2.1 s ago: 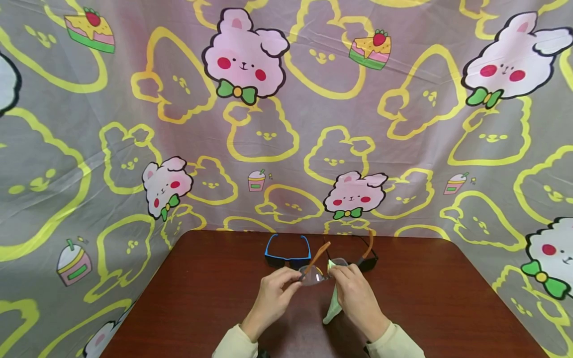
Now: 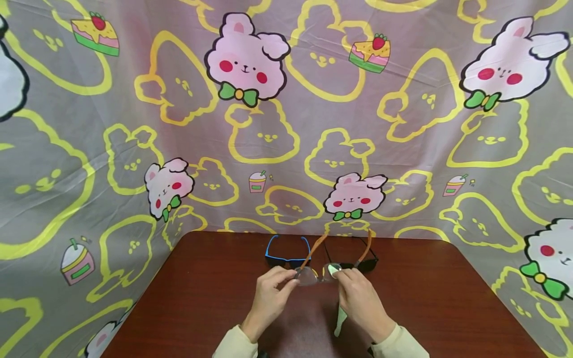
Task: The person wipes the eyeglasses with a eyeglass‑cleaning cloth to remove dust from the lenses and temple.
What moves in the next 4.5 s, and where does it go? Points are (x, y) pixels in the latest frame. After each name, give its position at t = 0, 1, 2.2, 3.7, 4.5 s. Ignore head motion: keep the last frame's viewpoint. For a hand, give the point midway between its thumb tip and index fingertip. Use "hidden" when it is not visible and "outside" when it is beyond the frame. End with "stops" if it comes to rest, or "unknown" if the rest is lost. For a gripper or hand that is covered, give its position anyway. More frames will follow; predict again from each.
light green cleaning cloth: (341, 313) (329, 300) (333, 308) (326, 312) (322, 311)
left hand: (299, 278) (299, 276) (304, 279) (310, 285) (309, 284)
right hand: (338, 280) (333, 277) (325, 285) (322, 280) (319, 278)

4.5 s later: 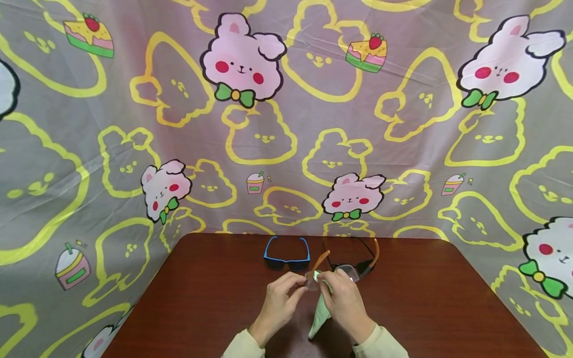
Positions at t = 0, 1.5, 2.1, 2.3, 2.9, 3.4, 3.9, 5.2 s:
clear eyeglasses with orange temples: (329, 272) (329, 274) (329, 277) (328, 277) (329, 274) (325, 274) (315, 276) (303, 290)
light green cleaning cloth: (321, 312) (318, 316) (322, 317) (322, 317) (321, 313) (316, 312) (323, 316) (329, 298)
left hand: (307, 286) (304, 285) (305, 286) (305, 286) (311, 290) (308, 281) (302, 275) (301, 275)
right hand: (318, 280) (307, 291) (314, 288) (316, 286) (315, 280) (313, 280) (315, 281) (335, 268)

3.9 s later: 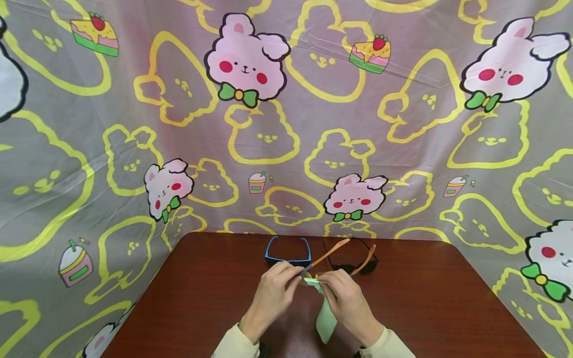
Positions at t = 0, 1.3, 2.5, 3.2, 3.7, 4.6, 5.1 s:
clear eyeglasses with orange temples: (317, 276) (305, 290) (307, 298) (306, 301) (307, 306) (305, 309) (303, 307)
light green cleaning cloth: (325, 316) (330, 298) (317, 271) (318, 282) (321, 286) (329, 302) (335, 303)
left hand: (304, 275) (303, 275) (310, 281) (309, 281) (313, 286) (311, 287) (307, 285)
right hand: (317, 282) (337, 268) (317, 278) (314, 282) (317, 282) (321, 284) (327, 281)

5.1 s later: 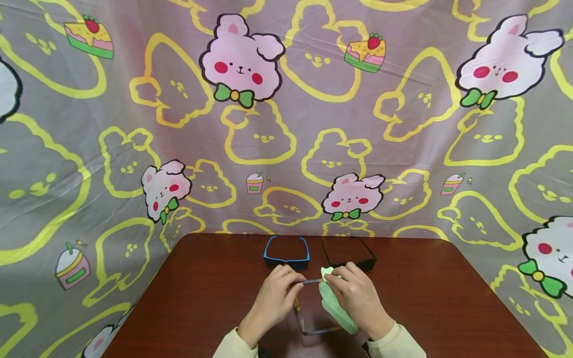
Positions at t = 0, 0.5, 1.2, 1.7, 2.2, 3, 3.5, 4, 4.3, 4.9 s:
clear eyeglasses with orange temples: (300, 306) (299, 306) (296, 304) (294, 303) (291, 301) (280, 299) (260, 298) (241, 283) (224, 275) (205, 271)
light green cleaning cloth: (332, 302) (336, 303) (340, 304) (342, 303) (343, 301) (344, 292) (366, 279) (374, 292) (382, 301) (386, 306)
left hand: (304, 284) (303, 283) (299, 282) (297, 279) (292, 278) (278, 274) (255, 272) (223, 262) (202, 259) (178, 264)
right hand: (324, 280) (329, 280) (335, 275) (338, 274) (341, 273) (358, 266) (380, 260) (385, 262) (387, 268) (388, 273)

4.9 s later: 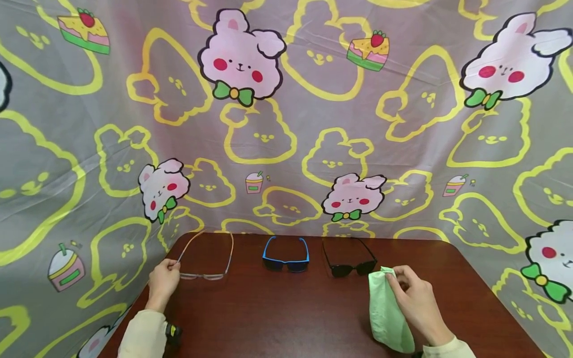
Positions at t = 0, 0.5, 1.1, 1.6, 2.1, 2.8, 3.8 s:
clear eyeglasses with orange temples: (202, 271) (199, 271) (198, 266) (198, 264) stops
left hand: (175, 265) (172, 267) (172, 265) (171, 264) (169, 260) (188, 247) (264, 257)

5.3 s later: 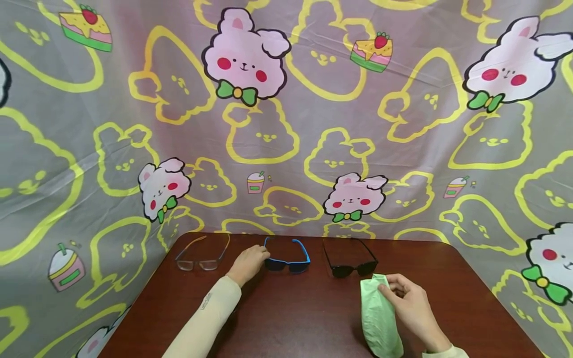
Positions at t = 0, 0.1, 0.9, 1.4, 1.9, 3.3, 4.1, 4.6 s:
light green cleaning cloth: (379, 316) (378, 316) (377, 316) (381, 313) (381, 308) (362, 291) (355, 288) (351, 283)
blue-framed sunglasses: (286, 262) (287, 261) (289, 248) (304, 256) (317, 273) (326, 283) (323, 280) (322, 277)
left hand: (266, 260) (267, 258) (265, 251) (277, 263) (288, 277) (296, 285) (293, 282) (292, 279)
right hand: (379, 283) (379, 283) (378, 284) (377, 277) (379, 269) (357, 276) (355, 284) (351, 288)

